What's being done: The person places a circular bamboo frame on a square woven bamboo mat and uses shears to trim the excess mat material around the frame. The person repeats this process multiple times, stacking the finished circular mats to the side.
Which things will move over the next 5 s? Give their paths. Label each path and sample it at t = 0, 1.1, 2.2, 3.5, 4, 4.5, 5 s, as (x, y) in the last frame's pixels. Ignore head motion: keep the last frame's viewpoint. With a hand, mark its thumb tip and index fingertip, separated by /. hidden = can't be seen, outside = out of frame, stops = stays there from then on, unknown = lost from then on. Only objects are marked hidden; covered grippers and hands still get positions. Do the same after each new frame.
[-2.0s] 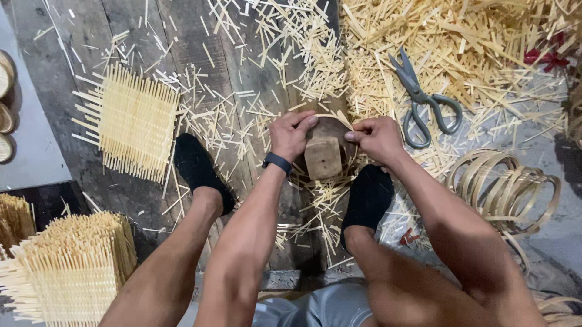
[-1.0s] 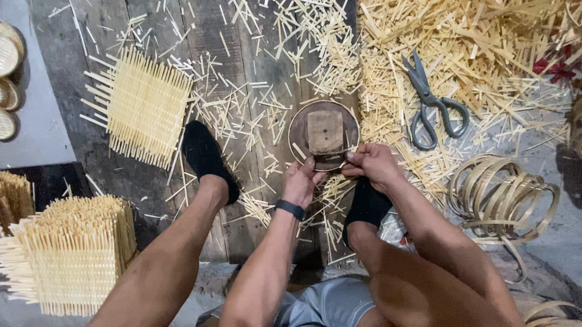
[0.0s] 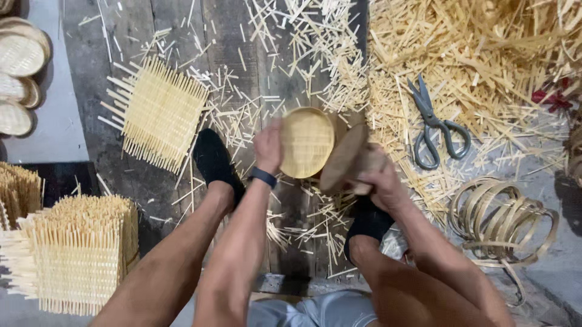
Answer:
round wooden mold with block handle: (350, 162) (332, 152) (323, 145) hidden hidden hidden hidden
woven bamboo mat: (163, 114) (163, 114) (136, 96) (313, 139) (326, 137) stops
thin bamboo ring: hidden hidden hidden hidden (543, 237) (557, 236) outside
left hand: (277, 118)/(280, 142) (316, 140)/(306, 140) (153, 133)/(145, 111) (283, 146)/(278, 138) (241, 123)/(241, 125) (271, 118)/(264, 104) (335, 150)/(333, 134)
right hand: (364, 175)/(363, 143) (356, 152)/(335, 143) (353, 174)/(348, 176) (343, 143)/(355, 134) (567, 246)/outside outside outside

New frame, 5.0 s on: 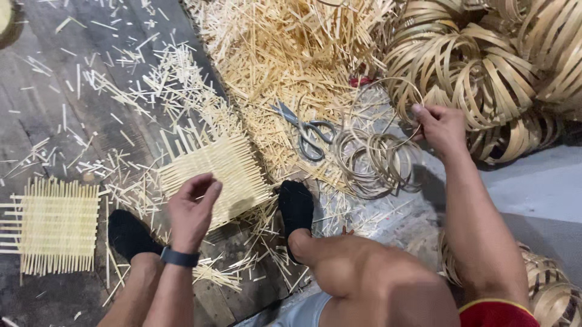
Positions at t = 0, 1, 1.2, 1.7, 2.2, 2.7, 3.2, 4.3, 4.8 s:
woven bamboo mat: (216, 177) (216, 177) (216, 177) (216, 177) (216, 177) (216, 177) (216, 177) (216, 177) (199, 194)
thin bamboo ring: (391, 109) (224, 225) (240, 225) (190, 171) (211, 195) (210, 187) (209, 182) (218, 186) (223, 191)
left hand: (218, 186)/(213, 176) (162, 150)/(212, 177) (149, 145)/(197, 188) (120, 164)/(147, 167) (161, 161)/(166, 181) (152, 162)/(158, 179) (173, 189)/(172, 188) (190, 199)/(184, 197) (186, 188)/(187, 188)
right hand: (412, 107)/(411, 115) (204, 196)/(200, 187) (191, 197)/(187, 188) (214, 122)/(211, 126) (223, 138)/(239, 152) (222, 133)/(230, 154) (233, 164)/(234, 158) (243, 169)/(244, 162) (225, 205)/(220, 160)

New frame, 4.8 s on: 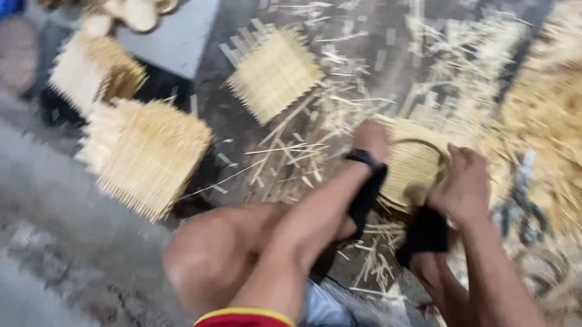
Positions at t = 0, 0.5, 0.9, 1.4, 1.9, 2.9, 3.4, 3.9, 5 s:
round wooden mold with block handle: hidden hidden hidden hidden (424, 179) (443, 173) (442, 182) stops
large metal shears: (520, 198) (520, 198) (520, 198) (520, 198) (529, 195) (478, 191) (486, 198) (491, 201) (479, 194)
woven bamboo mat: (414, 163) (443, 156) (434, 155) (528, 189) (522, 184) (533, 148) (530, 156) (548, 160) (555, 156)
thin bamboo ring: (414, 173) (428, 169) (410, 171) hidden hidden hidden hidden hidden hidden
left hand: (382, 135)/(381, 135) (440, 138)/(442, 137) (423, 134)/(415, 137) (433, 174)/(445, 164) (424, 197)/(413, 155) (438, 197)/(433, 149) (421, 201)/(451, 158) (457, 207)/(427, 156) (443, 205)/(449, 157)
right hand: (413, 190)/(454, 152) (389, 200)/(408, 157) (438, 137)/(428, 149) outside (536, 224)/(561, 216) (481, 208)/(501, 208) (494, 212)/(505, 213) (490, 218)/(513, 221) (490, 216)/(505, 205)

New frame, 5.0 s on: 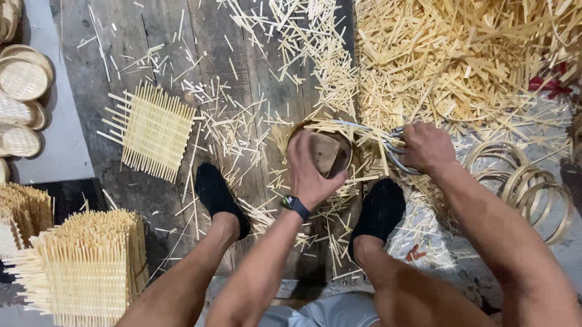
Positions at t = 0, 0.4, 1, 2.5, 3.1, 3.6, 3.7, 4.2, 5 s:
round wooden mold with block handle: (323, 153) (328, 153) (332, 156) (330, 170) (330, 170) (323, 154) (324, 153) (341, 167) (319, 153)
large metal shears: (384, 137) (390, 139) (373, 134) (426, 114) stops
woven bamboo mat: (314, 125) (317, 124) (326, 131) (345, 142) (328, 140) (323, 153) (317, 153) (316, 153) hidden
left hand: (338, 173)/(313, 133) (329, 172)/(323, 136) (344, 179)/(344, 143) (332, 133)/(327, 127) (302, 166)/(298, 164) (311, 170)/(313, 168) (305, 168)/(306, 160) (295, 140)/(303, 137) (300, 143)/(301, 142)
right hand: (401, 153)/(410, 136) (404, 149)/(413, 143) (402, 142)/(409, 137) (358, 157)/(362, 161) (360, 171)/(363, 174) (348, 165)/(349, 170) (356, 157)/(356, 162) (353, 164)/(348, 157) (350, 147)/(333, 143)

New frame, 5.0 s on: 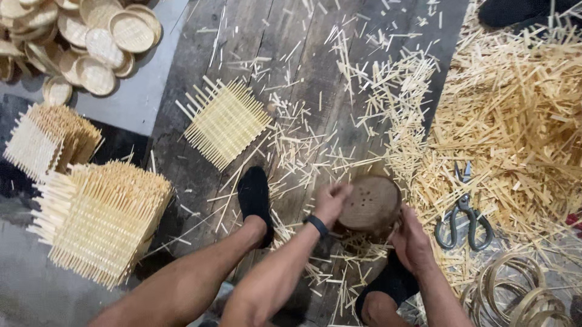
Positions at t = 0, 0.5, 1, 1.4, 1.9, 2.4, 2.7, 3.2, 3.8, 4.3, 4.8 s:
woven bamboo mat: (227, 124) (231, 119) (233, 112) (369, 200) (360, 200) (377, 192) stops
thin bamboo ring: hidden hidden hidden hidden hidden outside outside (516, 307) outside (419, 248) (410, 231)
left hand: (352, 187)/(349, 186) (249, 153)/(232, 139) (244, 130)/(239, 133) (347, 235)/(356, 226) (325, 192)/(321, 185) (310, 169)/(296, 160) (309, 163)/(297, 151) (466, 226)/(472, 213) (434, 191)/(422, 248) (389, 168)/(406, 191) (382, 156)/(368, 169)
right hand: (409, 210)/(387, 200) (395, 235)/(387, 236) (396, 236)/(389, 239) (396, 210)/(392, 207) (384, 214)/(391, 213) (547, 302)/(576, 315) outside outside (429, 265)/(444, 256) (452, 212)/(459, 199) (471, 200)/(462, 231)

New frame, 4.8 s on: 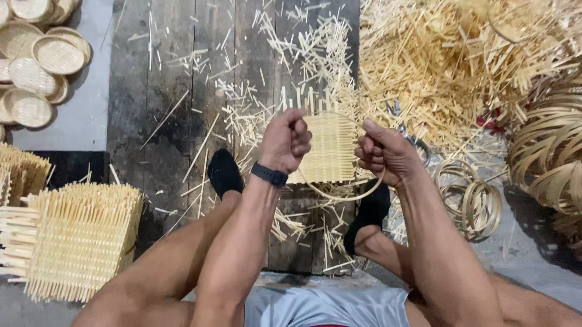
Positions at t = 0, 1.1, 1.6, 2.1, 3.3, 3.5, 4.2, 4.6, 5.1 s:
woven bamboo mat: (323, 148) (323, 148) (323, 148) (323, 148) (323, 148) (323, 148) (314, 143) (307, 163) (325, 140)
thin bamboo ring: (339, 159) (324, 157) (312, 153) (310, 149) (306, 150) (306, 156) (310, 152) (308, 166) hidden
left hand: (302, 108)/(295, 120) (302, 111)/(301, 124) (265, 97)/(260, 120) (283, 140)/(279, 138) (279, 147)/(275, 144) (281, 149)/(278, 148) (303, 127)/(306, 131) (305, 131)/(300, 142) (316, 173)/(325, 167)
right hand: (370, 120)/(373, 145) (362, 123)/(370, 148) (364, 124)/(360, 151) (339, 142)/(341, 138) (335, 150)/(336, 145) (332, 148)/(334, 145) (300, 163)/(300, 140) (316, 130)/(319, 144) (423, 173)/(423, 173)

